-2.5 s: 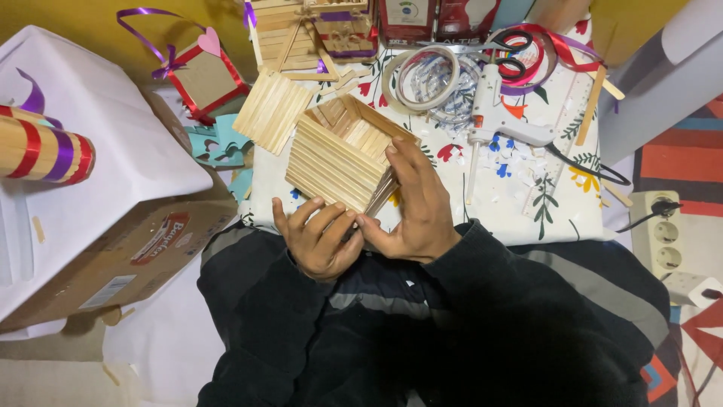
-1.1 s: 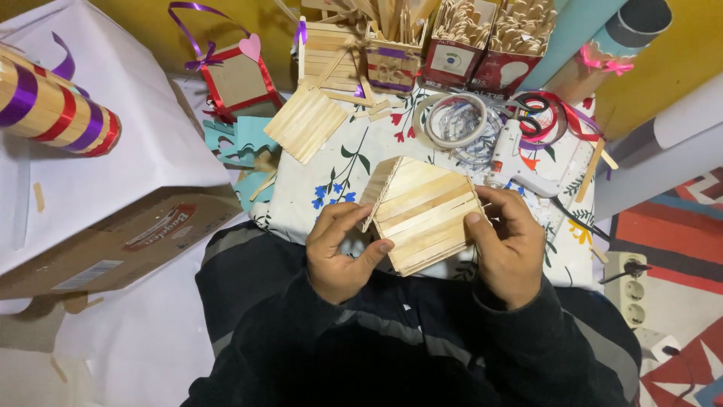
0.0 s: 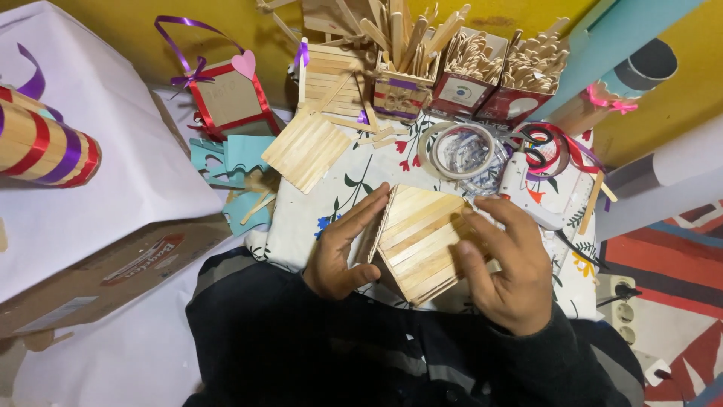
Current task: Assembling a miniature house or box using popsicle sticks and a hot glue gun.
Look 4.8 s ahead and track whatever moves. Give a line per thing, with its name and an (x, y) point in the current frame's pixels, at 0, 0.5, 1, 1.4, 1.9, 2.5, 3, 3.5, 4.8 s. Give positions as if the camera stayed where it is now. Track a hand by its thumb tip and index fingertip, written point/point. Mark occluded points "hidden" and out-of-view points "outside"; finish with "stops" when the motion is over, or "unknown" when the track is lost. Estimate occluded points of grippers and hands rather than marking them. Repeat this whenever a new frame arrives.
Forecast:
popsicle stick house body: (425, 243) (404, 239) (400, 238) (401, 238) (400, 238) (413, 222) (424, 224) stops
left hand: (380, 281)/(385, 199) (373, 264)/(388, 176) (376, 259)/(390, 178) (376, 257)/(391, 179) (377, 257)/(391, 180) (385, 259)/(368, 241) (382, 260)/(373, 233) (371, 253)/(374, 236) (368, 236)/(385, 195)
right hand: (463, 242)/(466, 213) (397, 264)/(403, 194) (399, 257)/(401, 193) (398, 260)/(401, 194) (396, 265)/(400, 197) (401, 264)/(400, 241) (377, 302)/(383, 243) (382, 288)/(384, 246) (374, 308)/(393, 230)

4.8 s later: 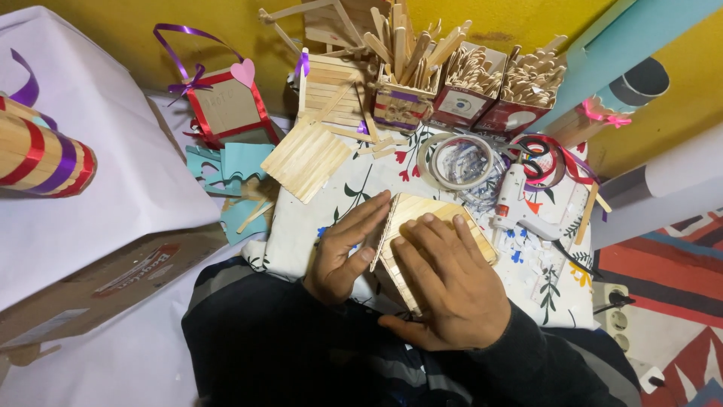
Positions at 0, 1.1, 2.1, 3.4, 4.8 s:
popsicle stick house body: (429, 237) (431, 239) (435, 254) (437, 256) (440, 261)
popsicle stick roof panel: (382, 231) (386, 233) (386, 233) (388, 235) (386, 245)
left hand: (372, 249)/(388, 208) (372, 251)/(394, 211) (401, 283)/(395, 200) (401, 276)/(399, 203) (370, 276)/(394, 241)
right hand: (378, 321)/(397, 243) (391, 297)/(401, 232) (412, 192)/(411, 202) (413, 182)/(425, 213) (402, 320)/(442, 274)

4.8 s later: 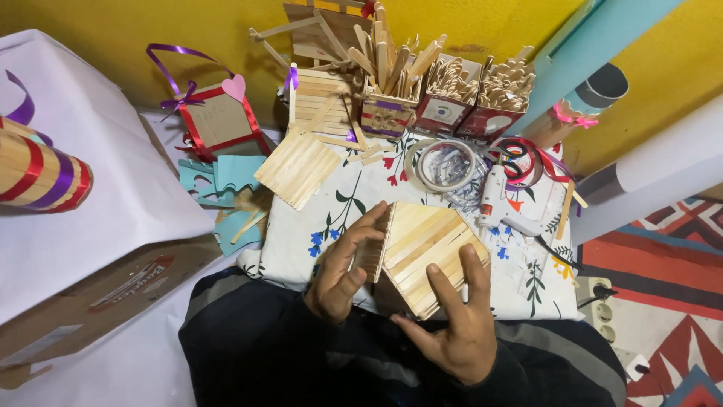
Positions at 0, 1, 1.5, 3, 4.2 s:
popsicle stick house body: (429, 256) (434, 275) (417, 279) (423, 293) (411, 282)
popsicle stick roof panel: (377, 242) (417, 217) (397, 228) (407, 237) (405, 229)
left hand: (364, 270)/(385, 238) (394, 330)/(387, 225) (391, 338)/(371, 245) (412, 359)/(405, 255) (402, 345)/(402, 251)
right hand: (396, 317)/(431, 269) (477, 242)/(443, 234) (474, 239)/(450, 234) (438, 234)/(430, 217) (402, 304)/(418, 264)

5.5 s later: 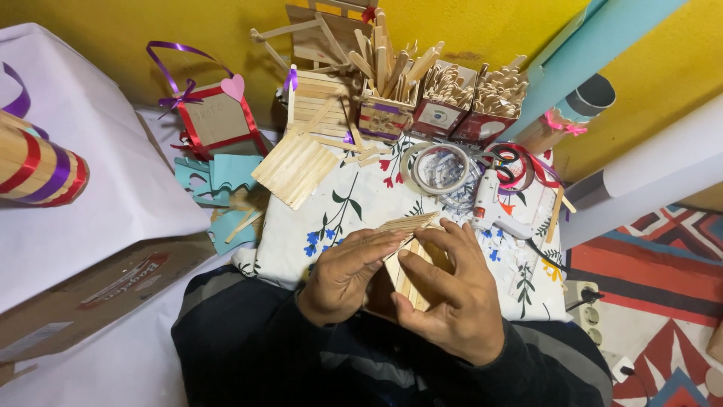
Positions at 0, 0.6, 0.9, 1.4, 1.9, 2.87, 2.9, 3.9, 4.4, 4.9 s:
popsicle stick house body: (407, 280) (416, 291) (416, 289) (377, 226) (373, 217) (373, 212) (373, 212) (371, 204) (371, 197) (369, 195)
popsicle stick roof panel: (407, 225) (410, 233) (406, 235) (411, 213) (411, 212) (410, 209) stops
left hand: (384, 262)/(398, 244) (376, 257)/(391, 245) (384, 254)/(376, 244) (386, 244)/(389, 244) (394, 262)/(389, 245) (398, 253)/(398, 249) (398, 253)/(397, 249) (397, 249)/(378, 218) (395, 250)/(403, 241) (396, 248)/(400, 245)
right hand: (392, 292)/(404, 258) (435, 254)/(449, 203) (440, 252)/(444, 220) (434, 257)/(448, 260) (424, 255)/(441, 243) (429, 254)/(430, 247) (429, 254)/(430, 247) (420, 257)/(422, 247) (417, 257)/(421, 246) (416, 256)/(438, 239)

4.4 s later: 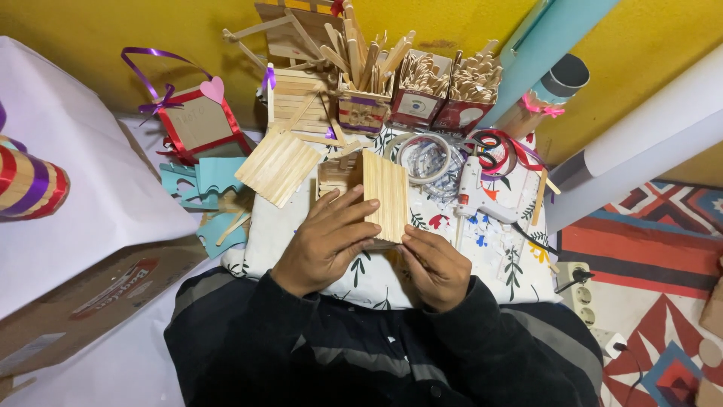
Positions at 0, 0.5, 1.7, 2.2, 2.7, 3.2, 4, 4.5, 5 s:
popsicle stick house body: (348, 190) (346, 188) (379, 255) (386, 266) (392, 268) (394, 271) (397, 277) (383, 255) (373, 238)
popsicle stick roof panel: (385, 196) (385, 197) (378, 198) (381, 209) (394, 210) (395, 211) (389, 216) (368, 209) (355, 198)
left hand: (374, 241)/(382, 232) (375, 238)/(379, 235) (359, 228)/(357, 206) (354, 223)/(352, 201) (381, 248)/(374, 206) (381, 250)/(374, 215) (382, 256)/(372, 229) (383, 267)/(372, 250) (372, 250)/(363, 236)
right hand: (399, 247)/(402, 236) (399, 246)/(419, 228) (415, 233)/(421, 215) (410, 232)/(414, 211) (417, 234)/(423, 213) (438, 214)/(424, 212) (475, 216)/(464, 185) (458, 254)/(457, 223) (466, 221)/(463, 207)

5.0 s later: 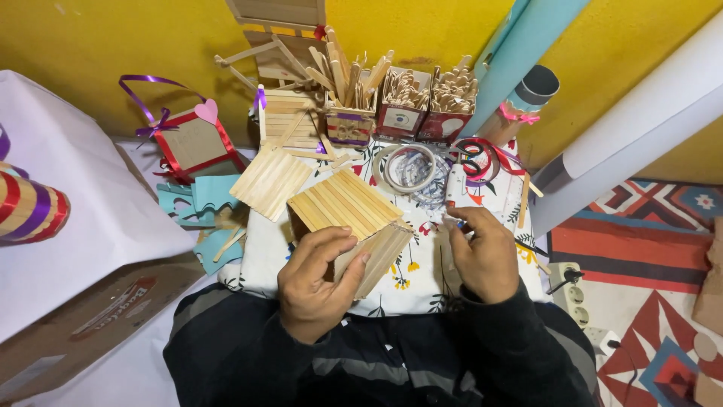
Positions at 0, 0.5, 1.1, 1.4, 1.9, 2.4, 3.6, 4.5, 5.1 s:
popsicle stick house body: (361, 243) (353, 244) (352, 243) (359, 243) (362, 229) (358, 229) (355, 233) (337, 232) (343, 233)
popsicle stick roof panel: (343, 206) (332, 200) (331, 198) (343, 198) (357, 197) (352, 197) (363, 206) (359, 210) (367, 214)
white hot glue gun: (459, 192) (454, 193) (479, 212) (449, 276) (418, 276) (417, 281) (448, 219) (438, 231) (442, 232)
left hand: (362, 255)/(352, 242) (348, 245)/(334, 230) (347, 237)/(337, 223) (363, 240)/(353, 224) (381, 239)/(375, 220) (374, 239)/(369, 213) (380, 251)/(369, 237) (370, 251)/(357, 244) (377, 257)/(381, 253)
right hand: (453, 224)/(450, 211) (487, 231)/(474, 185) (472, 219)/(496, 181) (446, 293)/(445, 268) (408, 294)/(415, 271) (402, 292)/(412, 272) (411, 224)/(426, 216) (408, 233)/(415, 221) (408, 238)/(421, 233)

